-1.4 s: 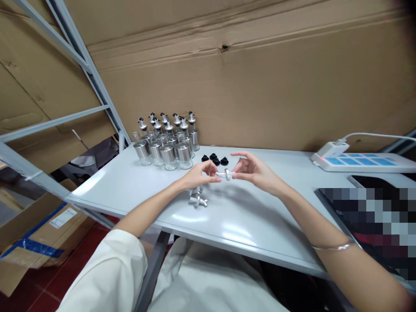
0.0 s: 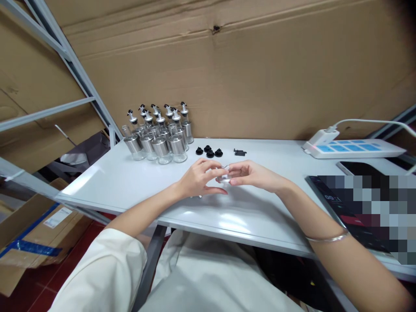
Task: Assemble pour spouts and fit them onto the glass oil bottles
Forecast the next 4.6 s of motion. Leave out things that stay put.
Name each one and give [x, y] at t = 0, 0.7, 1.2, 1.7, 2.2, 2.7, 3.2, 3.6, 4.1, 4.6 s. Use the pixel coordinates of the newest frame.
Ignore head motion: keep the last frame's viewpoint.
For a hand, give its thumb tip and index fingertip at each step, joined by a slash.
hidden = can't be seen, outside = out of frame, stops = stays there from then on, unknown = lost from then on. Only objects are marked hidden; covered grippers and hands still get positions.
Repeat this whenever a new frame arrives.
small black spout tip cap: [250, 174] [250, 174] [250, 174] [248, 171] [246, 169] [236, 164] stops
left hand: [225, 196]/[228, 174] [223, 188]/[231, 178] [225, 186]/[231, 177] [226, 187]/[229, 177] [227, 189]/[228, 177] [227, 190]/[229, 179] [226, 187]/[229, 175] stops
right hand: [227, 184]/[219, 179] [229, 177]/[224, 177] [250, 162]/[252, 166] [252, 173]/[249, 174] [249, 169]/[246, 170] [237, 164]/[235, 163] [239, 166]/[236, 162] [240, 165]/[236, 161] [243, 161]/[237, 163] [240, 160]/[234, 163]

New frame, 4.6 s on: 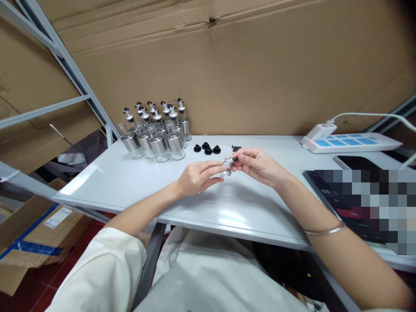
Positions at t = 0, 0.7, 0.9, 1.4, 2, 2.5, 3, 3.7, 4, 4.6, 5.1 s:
silver pour spout body: [227, 168] [226, 168] [227, 169] [227, 173] [227, 174] [227, 174] [224, 174] [220, 158] [215, 156] [213, 158] [210, 157]
small black spout tip cap: [235, 159] [234, 159] [234, 160] [235, 161] [234, 162] [234, 163] [231, 162] [222, 154] [220, 151] [215, 150] [212, 149]
left hand: [223, 181]/[225, 169] [223, 181]/[225, 169] [222, 182]/[226, 170] [223, 182]/[227, 172] [224, 186]/[226, 173] [223, 185]/[226, 173] [222, 183]/[227, 169] [221, 169]/[224, 161] [216, 168]/[219, 161] [214, 165]/[218, 158] [211, 161]/[214, 157]
right hand: [237, 156]/[232, 159] [235, 157]/[232, 161] [235, 158]/[234, 162] [233, 159]/[220, 163] [234, 163]/[221, 165] [233, 164]/[225, 167] [230, 162]/[222, 164] [223, 145]/[213, 152] [219, 150]/[221, 161] [242, 154]/[241, 156] [201, 173]/[204, 177]

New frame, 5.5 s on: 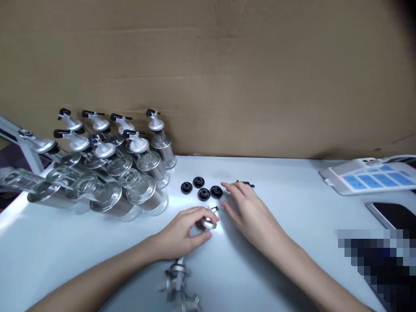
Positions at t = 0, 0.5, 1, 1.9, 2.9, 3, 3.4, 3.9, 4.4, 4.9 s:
silver pour spout body: [209, 221] [207, 214] [199, 203] [204, 212] [207, 213] [207, 215] [210, 220] [223, 214] stops
small black spout tip cap: [216, 209] [213, 202] hidden hidden [214, 203] [215, 203] [221, 207] [229, 211] [238, 217] [238, 218]
black ribbed rubber stopper: [216, 192] [230, 198] [219, 233] [213, 228] [212, 229] [212, 230] [211, 236] [211, 226] [209, 212] [210, 213]
left hand: [209, 234]/[216, 226] [210, 229]/[214, 218] [208, 219]/[206, 204] [209, 222]/[215, 216] [207, 234]/[217, 225] [205, 235]/[217, 227] [203, 242]/[218, 235] [205, 239]/[215, 215] [208, 211]/[205, 211] [206, 207]/[206, 208]
right hand: [226, 200]/[219, 186] [231, 203]/[229, 196] [218, 243]/[232, 240] outside [357, 181]/[354, 202] [308, 200]/[308, 213] [214, 213]/[207, 209] [231, 212]/[233, 215] [228, 219]/[231, 217] [229, 220]/[226, 220]

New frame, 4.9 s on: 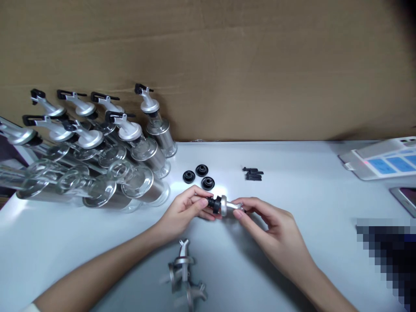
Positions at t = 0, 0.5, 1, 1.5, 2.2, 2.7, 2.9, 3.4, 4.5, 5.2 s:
silver pour spout body: [227, 206] [229, 208] [228, 218] [226, 219] [224, 210] [226, 209] [221, 214] [220, 212] [220, 212] [219, 217]
small black spout tip cap: [247, 210] [247, 210] [246, 221] hidden hidden hidden hidden hidden hidden hidden
black ribbed rubber stopper: [214, 205] [215, 207] [215, 216] [215, 218] [215, 211] [222, 215] [221, 220] [221, 220] [221, 221] [220, 227]
left hand: [210, 199]/[211, 198] [215, 219]/[212, 202] [216, 228]/[209, 211] [216, 228]/[210, 213] [220, 223]/[206, 210] [217, 223]/[217, 212] [221, 233]/[218, 210] [218, 226]/[216, 204] [217, 231]/[216, 213] [217, 241]/[213, 222]
right hand: [236, 212]/[232, 211] [237, 212]/[234, 211] [232, 221]/[233, 225] [227, 222]/[223, 226] [226, 224]/[227, 217] [225, 216]/[232, 223] [225, 214]/[229, 233] [222, 223]/[222, 221] [223, 229]/[215, 212] [224, 238]/[212, 219]

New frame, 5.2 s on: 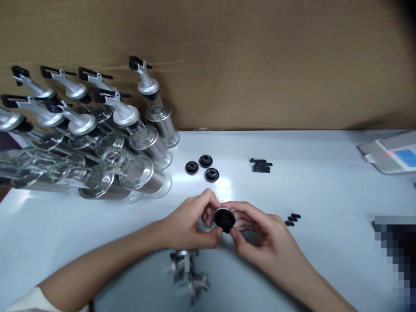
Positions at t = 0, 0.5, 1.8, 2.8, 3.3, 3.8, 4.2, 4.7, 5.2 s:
silver pour spout body: [224, 210] [224, 210] [221, 212] [223, 213] [221, 215] [221, 219] [230, 209] [227, 206] [228, 205]
small black spout tip cap: hidden hidden hidden hidden hidden [218, 202] [227, 192] [224, 188] [223, 188]
black ribbed rubber stopper: [225, 220] [224, 220] [221, 222] [223, 223] [221, 226] [222, 231] [225, 223] [221, 217] [225, 218]
left hand: [221, 234]/[218, 215] [219, 234]/[216, 214] [214, 236]/[212, 216] [218, 234]/[216, 214] [218, 241]/[211, 221] [217, 239]/[217, 231] [222, 226]/[239, 216] [218, 218]/[238, 207] [223, 225]/[239, 208]
right hand: [229, 232]/[216, 211] [231, 230]/[219, 213] [232, 231]/[219, 217] [230, 229]/[220, 211] [231, 234]/[218, 218] [233, 238]/[223, 223] [235, 225]/[233, 217] [237, 214]/[232, 213] [241, 214]/[235, 214]

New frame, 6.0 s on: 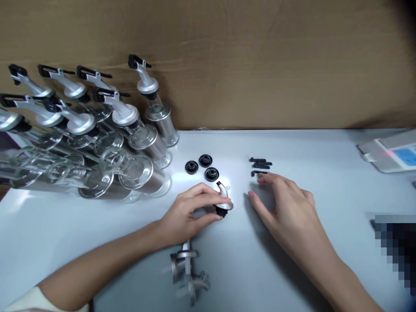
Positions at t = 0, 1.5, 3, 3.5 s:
silver pour spout body: [224, 200] [234, 212] [237, 220] [237, 219]
small black spout tip cap: [218, 184] [235, 198] hidden hidden
black ribbed rubber stopper: [221, 211] [226, 224] [227, 230] [227, 229]
black plastic spout lever: [259, 173] [253, 204] [245, 210] [245, 209]
left hand: [221, 216]/[232, 203] [223, 223]/[237, 223] [223, 227]/[240, 228] [223, 227]/[239, 226]
right hand: [253, 192]/[256, 184] [250, 200]/[249, 197] [243, 203]/[242, 206] [243, 202]/[239, 203]

